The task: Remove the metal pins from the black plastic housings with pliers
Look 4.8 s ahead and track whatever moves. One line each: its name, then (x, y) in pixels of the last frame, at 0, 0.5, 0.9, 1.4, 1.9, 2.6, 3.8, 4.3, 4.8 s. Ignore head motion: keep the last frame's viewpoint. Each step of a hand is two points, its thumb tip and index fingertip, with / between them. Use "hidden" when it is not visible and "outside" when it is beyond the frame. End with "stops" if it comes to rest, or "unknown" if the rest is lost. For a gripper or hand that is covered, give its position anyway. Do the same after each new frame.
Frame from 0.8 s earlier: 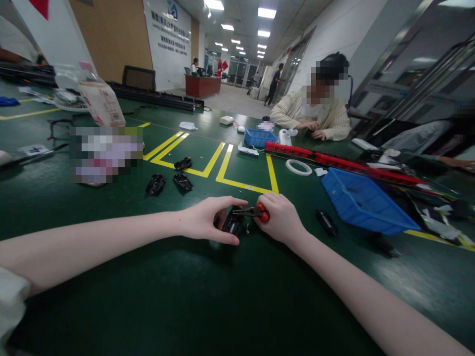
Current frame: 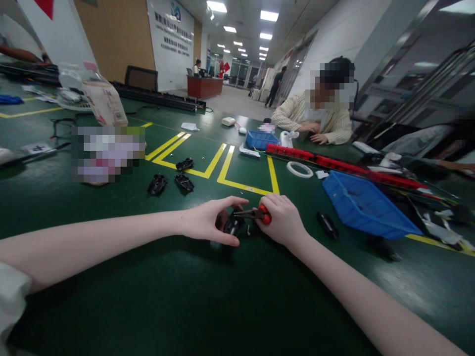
black plastic housing: (234, 223) (230, 216) (233, 213) (229, 213) (231, 219) (228, 217) stops
left hand: (238, 244)/(249, 203) (232, 228)/(250, 200) (237, 214)/(249, 205) (239, 219)/(249, 206) (237, 233)/(249, 210) (239, 229)/(249, 218) (240, 226)/(244, 208) (240, 228)/(249, 211) (239, 223)/(248, 212)
right hand: (259, 213)/(260, 212) (259, 213)/(262, 214) (258, 214)/(262, 215) (257, 215)/(261, 215) (262, 208)/(261, 202) (264, 205)/(260, 200) (259, 211)/(262, 212) (259, 213)/(262, 215) (260, 208)/(262, 212)

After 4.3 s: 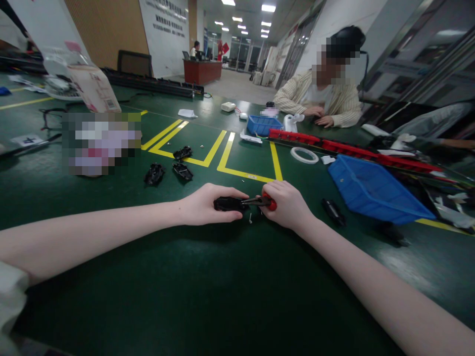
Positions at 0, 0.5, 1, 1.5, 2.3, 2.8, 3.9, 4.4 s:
left hand: (241, 217)/(251, 199) (241, 211)/(250, 201) (242, 211)/(249, 205) (242, 211)/(251, 201) (240, 210)/(250, 198) (239, 210)/(248, 190) stops

